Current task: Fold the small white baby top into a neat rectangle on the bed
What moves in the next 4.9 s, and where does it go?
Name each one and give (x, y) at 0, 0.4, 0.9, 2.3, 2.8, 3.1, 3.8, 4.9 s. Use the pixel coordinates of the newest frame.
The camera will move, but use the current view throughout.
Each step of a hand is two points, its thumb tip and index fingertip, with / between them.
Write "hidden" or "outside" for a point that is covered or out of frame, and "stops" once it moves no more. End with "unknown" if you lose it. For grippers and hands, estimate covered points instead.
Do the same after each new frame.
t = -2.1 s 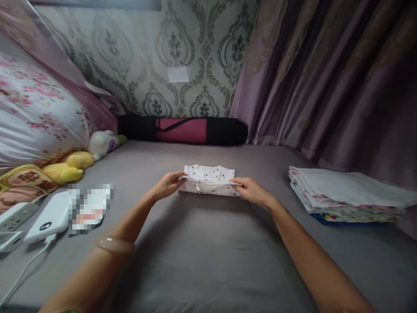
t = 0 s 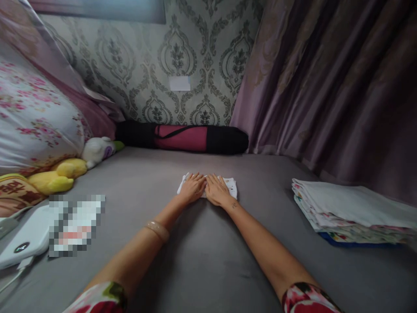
left hand: (205, 184)/(207, 179) (204, 186)/(204, 178) (207, 186)/(209, 179) (192, 183)/(191, 177) (184, 180)/(185, 175) (182, 182)/(187, 178) (182, 181)/(187, 178) (180, 179)/(184, 177)
right hand: (207, 186)/(206, 178) (207, 188)/(206, 179) (210, 187)/(210, 178) (223, 186)/(226, 178) (221, 185)/(224, 176) (220, 187)/(221, 179) (205, 188)/(205, 180) (186, 184)/(189, 176)

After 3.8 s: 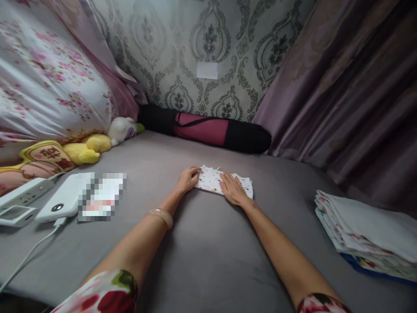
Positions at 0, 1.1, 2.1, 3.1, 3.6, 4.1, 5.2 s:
left hand: (198, 173)/(203, 170) (196, 171)/(200, 169) (197, 166)/(202, 166) (207, 173)/(207, 172) (204, 172)/(206, 170) stops
right hand: (221, 183)/(221, 175) (202, 176)/(205, 168) (202, 170)/(205, 164) (239, 183)/(240, 177) (247, 180)/(242, 179) (246, 181)/(244, 177) (263, 180)/(255, 177)

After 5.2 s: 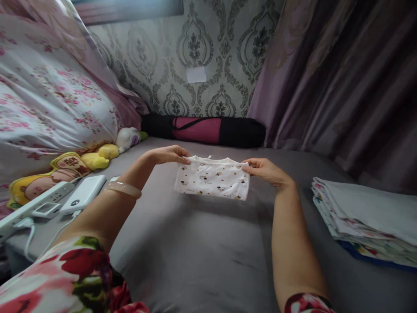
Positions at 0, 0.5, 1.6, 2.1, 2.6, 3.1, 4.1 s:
left hand: (190, 163)/(191, 165) (187, 173)/(193, 175) (212, 176)/(214, 169) (214, 178)/(214, 170) (196, 173)/(196, 168) (190, 173)/(192, 168) (190, 174)/(190, 170)
right hand: (242, 168)/(239, 166) (242, 180)/(235, 178) (214, 177)/(214, 168) (216, 179)/(216, 170) (217, 178)/(219, 170) (220, 175)/(223, 168) (216, 175)/(219, 169)

